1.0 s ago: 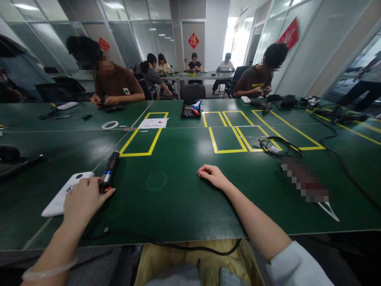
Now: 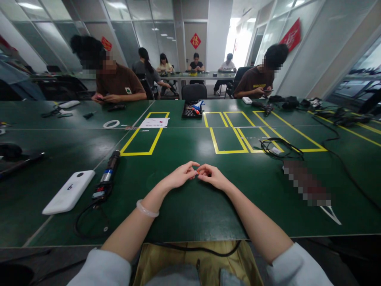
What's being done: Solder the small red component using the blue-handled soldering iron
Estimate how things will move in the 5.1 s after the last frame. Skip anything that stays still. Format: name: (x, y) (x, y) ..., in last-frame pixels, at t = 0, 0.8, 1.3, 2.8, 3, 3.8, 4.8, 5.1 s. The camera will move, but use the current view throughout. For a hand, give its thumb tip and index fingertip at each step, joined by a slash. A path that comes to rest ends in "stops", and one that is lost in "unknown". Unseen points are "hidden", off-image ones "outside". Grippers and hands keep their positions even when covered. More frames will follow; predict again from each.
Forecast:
black and blue corded soldering iron: (108, 174) (108, 174) (108, 174) hidden (113, 174) (192, 161) (189, 160) (164, 162)
left hand: (198, 173)/(201, 167) (199, 172)/(197, 176) (199, 174)/(198, 172) unknown

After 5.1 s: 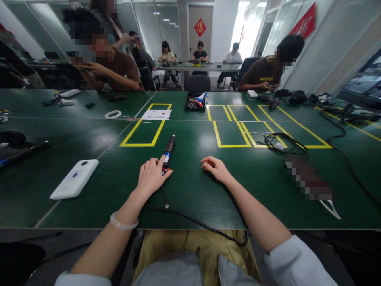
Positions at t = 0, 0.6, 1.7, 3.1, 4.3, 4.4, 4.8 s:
black and blue corded soldering iron: (168, 153) (119, 157) (113, 161) (113, 161) (115, 159) (115, 159) (147, 154)
left hand: (170, 170)/(165, 156) (123, 171)/(113, 162) (203, 163)/(200, 161) (200, 165)/(200, 164) (120, 177)/(113, 168) (120, 177)/(113, 168) (153, 171)/(146, 159)

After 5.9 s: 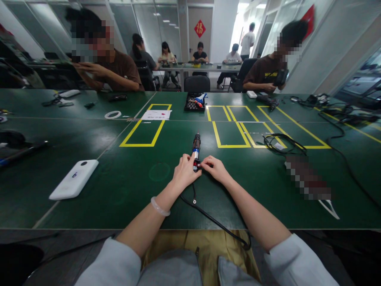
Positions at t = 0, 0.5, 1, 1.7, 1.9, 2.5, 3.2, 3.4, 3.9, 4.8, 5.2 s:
black and blue corded soldering iron: (196, 151) (193, 151) (139, 159) (113, 162) (113, 162) (113, 162) (113, 162) (113, 162) (113, 162) (116, 159) (167, 153)
left hand: (200, 170)/(196, 155) (195, 169)/(191, 153) (137, 174)/(130, 162) (123, 168)/(119, 170) (168, 157)/(169, 156) (197, 160)/(201, 160) (200, 168)/(198, 165) (200, 169)/(198, 166) (182, 166)/(182, 159) (127, 173)/(117, 169) (171, 170)/(164, 162)

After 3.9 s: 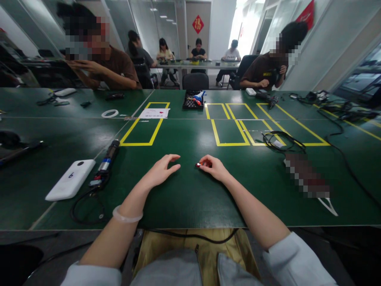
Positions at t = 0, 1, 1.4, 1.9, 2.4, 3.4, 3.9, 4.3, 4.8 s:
black and blue corded soldering iron: (106, 163) (112, 159) (163, 152) (195, 152) (194, 151) (115, 159) (95, 159) (92, 161) (92, 161)
white power bank: (71, 179) (71, 179) (71, 179) (71, 179) (71, 179) (71, 179) (63, 175) (58, 180) (58, 180)
left hand: (179, 165)/(180, 158) (124, 173)/(114, 169) (169, 169)/(162, 161) (199, 170)/(194, 158) (203, 168)/(194, 156) (117, 173)/(107, 164) (91, 178)/(83, 166) unknown

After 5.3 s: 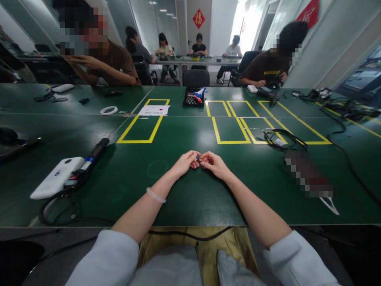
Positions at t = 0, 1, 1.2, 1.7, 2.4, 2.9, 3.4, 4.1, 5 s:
black and blue corded soldering iron: (92, 158) (92, 158) (92, 158) (93, 158) (102, 159) (175, 150) (195, 148) (193, 145) (107, 157)
left hand: (199, 155)/(202, 156) (200, 165)/(198, 161) (194, 166)/(194, 159) (99, 174)/(81, 165) (110, 177)/(98, 171) (180, 170)/(174, 158) (198, 169)/(195, 154) (197, 162)/(192, 147) (107, 171)/(103, 161)

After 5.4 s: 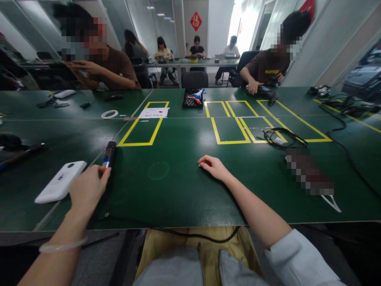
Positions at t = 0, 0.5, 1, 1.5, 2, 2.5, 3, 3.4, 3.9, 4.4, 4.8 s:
black and blue corded soldering iron: (108, 159) (108, 159) (108, 159) (108, 159) (108, 159) (108, 159) (138, 155) (161, 153) (187, 150) (195, 150) (195, 148)
left hand: (109, 169)/(103, 173) (188, 154)/(192, 153) (198, 160)/(201, 155) (199, 163)/(198, 161) (199, 165)/(197, 162) (190, 171)/(190, 159) unknown

